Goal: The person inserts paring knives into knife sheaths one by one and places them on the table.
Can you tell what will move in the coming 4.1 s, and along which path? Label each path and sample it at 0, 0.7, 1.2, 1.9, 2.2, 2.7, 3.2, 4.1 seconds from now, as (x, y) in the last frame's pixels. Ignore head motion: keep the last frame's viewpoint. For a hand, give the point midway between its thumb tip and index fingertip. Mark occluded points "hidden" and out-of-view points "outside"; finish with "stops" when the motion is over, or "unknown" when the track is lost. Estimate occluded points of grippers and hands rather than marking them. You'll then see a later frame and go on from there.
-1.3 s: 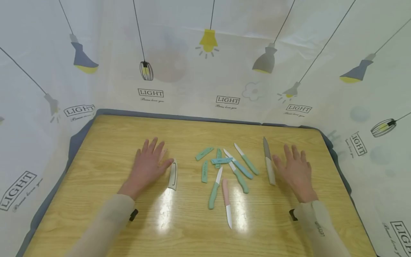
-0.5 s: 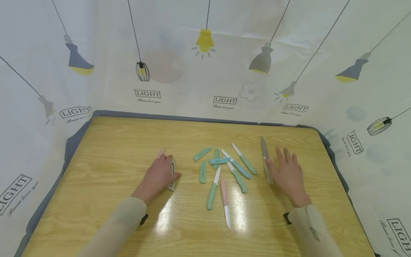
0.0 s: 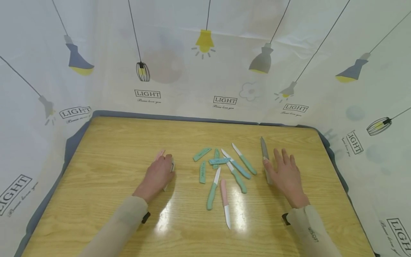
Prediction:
cream knife sheath: (171, 172) (171, 167) (172, 163) (172, 163) (173, 160) (174, 157) stops
cream-handled steel knife: (265, 158) (265, 158) (266, 159) (268, 159) (267, 157) (250, 162) (233, 170) (221, 176)
left hand: (174, 163) (177, 155) (176, 153) (173, 152) (173, 150) (175, 147) stops
right hand: (269, 153) (267, 155) (266, 161) (267, 166) (268, 161) (251, 166) (236, 174) (224, 179)

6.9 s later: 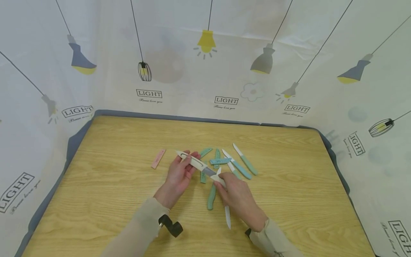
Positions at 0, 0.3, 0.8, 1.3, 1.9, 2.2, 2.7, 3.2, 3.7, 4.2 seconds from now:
cream knife sheath: (192, 161) (193, 161) (198, 164) (203, 163) (252, 150) (264, 151) stops
cream-handled steel knife: (215, 177) (215, 177) (214, 176) (219, 174) (263, 162) (270, 165) stops
left hand: (191, 152) (193, 153) (197, 155) (200, 153) (182, 157) (179, 157) (177, 157) (177, 158) (179, 155) (196, 152)
right hand: (216, 178) (216, 177) (214, 176) (220, 175) (261, 163) (268, 165) (266, 167) (265, 166) (268, 165) (264, 164)

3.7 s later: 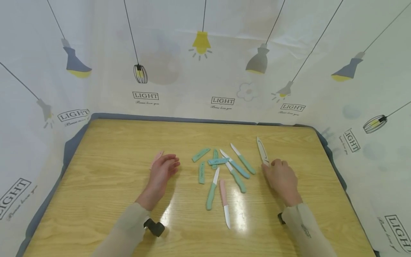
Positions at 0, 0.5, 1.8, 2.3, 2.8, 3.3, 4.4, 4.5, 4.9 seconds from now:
green knife sheath: (201, 155) (201, 155) (205, 152) (196, 147) (191, 148) (185, 153) (182, 160) stops
left hand: (177, 156) (193, 153) (203, 151) (196, 147) (194, 147) (188, 150) (185, 156) stops
right hand: (265, 164) (261, 163) (252, 168) (250, 169) (236, 178) (221, 182) (244, 156) stops

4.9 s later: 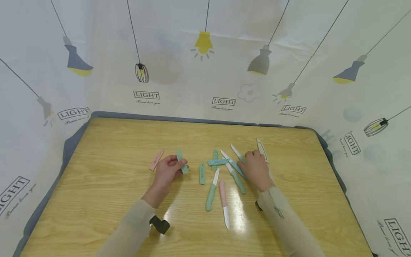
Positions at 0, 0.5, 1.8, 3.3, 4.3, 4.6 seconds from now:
green knife sheath: (182, 162) (183, 162) (186, 159) (190, 159) (195, 162) (196, 162)
green paring knife: (242, 158) (243, 159) (224, 175) (215, 177) (213, 176) (212, 175)
left hand: (185, 157) (186, 157) (188, 153) (191, 153) (195, 156) (197, 156)
right hand: (241, 157) (243, 160) (227, 176) (218, 179) (215, 177) (214, 175)

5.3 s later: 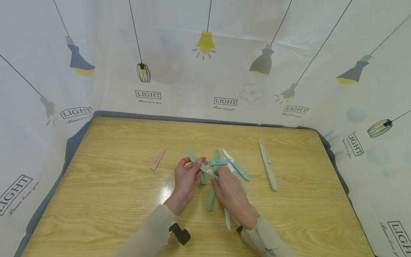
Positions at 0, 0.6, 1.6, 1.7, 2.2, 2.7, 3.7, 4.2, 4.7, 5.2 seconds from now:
green knife sheath: (198, 163) (200, 163) (260, 151) (266, 151) (274, 152) stops
green paring knife: (211, 173) (210, 172) (265, 164) (272, 163) (278, 163) stops
left hand: (199, 157) (201, 157) (179, 154) (177, 154) (174, 155) (175, 156) (175, 153) (185, 152) (199, 154) (205, 158)
right hand: (213, 174) (213, 173) (264, 164) (269, 163) (276, 165) (275, 165) (289, 159) (287, 159) (284, 162) (283, 165)

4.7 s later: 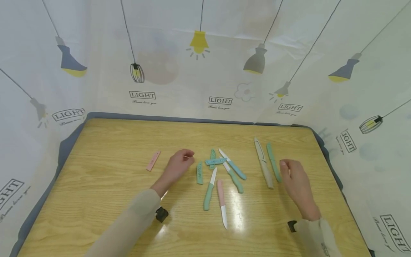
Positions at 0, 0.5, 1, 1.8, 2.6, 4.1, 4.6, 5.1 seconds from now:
green knife sheath: (200, 173) (200, 173) (200, 173) (199, 168) (190, 159) (178, 165) (177, 165) (181, 164)
green paring knife: (232, 175) (232, 175) (232, 175) (232, 175) (232, 175) (231, 174) (241, 178) (245, 181)
left hand: (195, 154) (201, 157) (204, 163) (201, 167) (193, 153) (181, 155) stops
right hand: (279, 160) (278, 163) (279, 164) (276, 164) (265, 164) (233, 174) (242, 180) (246, 182)

